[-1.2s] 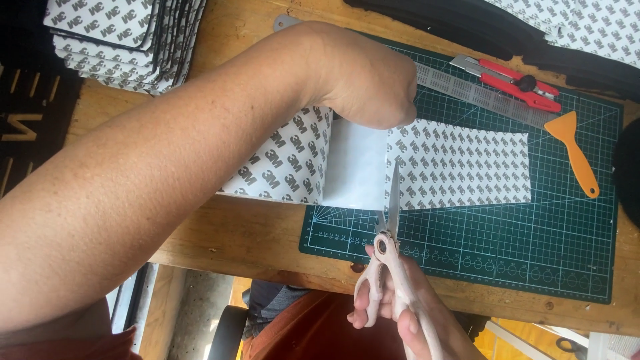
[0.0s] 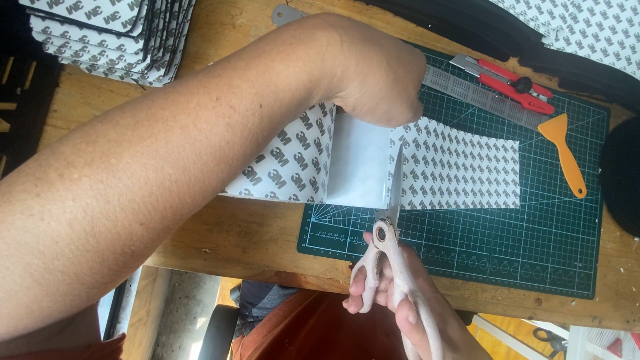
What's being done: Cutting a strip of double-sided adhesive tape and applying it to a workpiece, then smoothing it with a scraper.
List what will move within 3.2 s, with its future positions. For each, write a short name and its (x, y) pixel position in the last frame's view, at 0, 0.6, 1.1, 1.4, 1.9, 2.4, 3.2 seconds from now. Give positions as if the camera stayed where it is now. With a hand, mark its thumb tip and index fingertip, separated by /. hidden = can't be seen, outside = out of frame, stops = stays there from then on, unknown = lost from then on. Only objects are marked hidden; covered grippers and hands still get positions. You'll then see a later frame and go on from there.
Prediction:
pale pink-handled scissors: (385, 238) (385, 237) (384, 233) (383, 234) (390, 274) (604, 236) outside
white 3M adhesive tape strip: (440, 168) (441, 166) (440, 166) (439, 167) (448, 159) (466, 161) (499, 143)
left hand: (413, 106)/(379, 128) (409, 104)/(378, 127) (409, 104)/(380, 126) (404, 104)/(380, 128) (426, 112)/(377, 126) (437, 129)/(411, 123) (447, 121)/(441, 116)
right hand: (407, 295)/(368, 234) (406, 292)/(366, 234) (404, 287)/(368, 227) (401, 291)/(365, 232) (428, 330)/(373, 271) (604, 264)/(563, 245) outside/(609, 185)

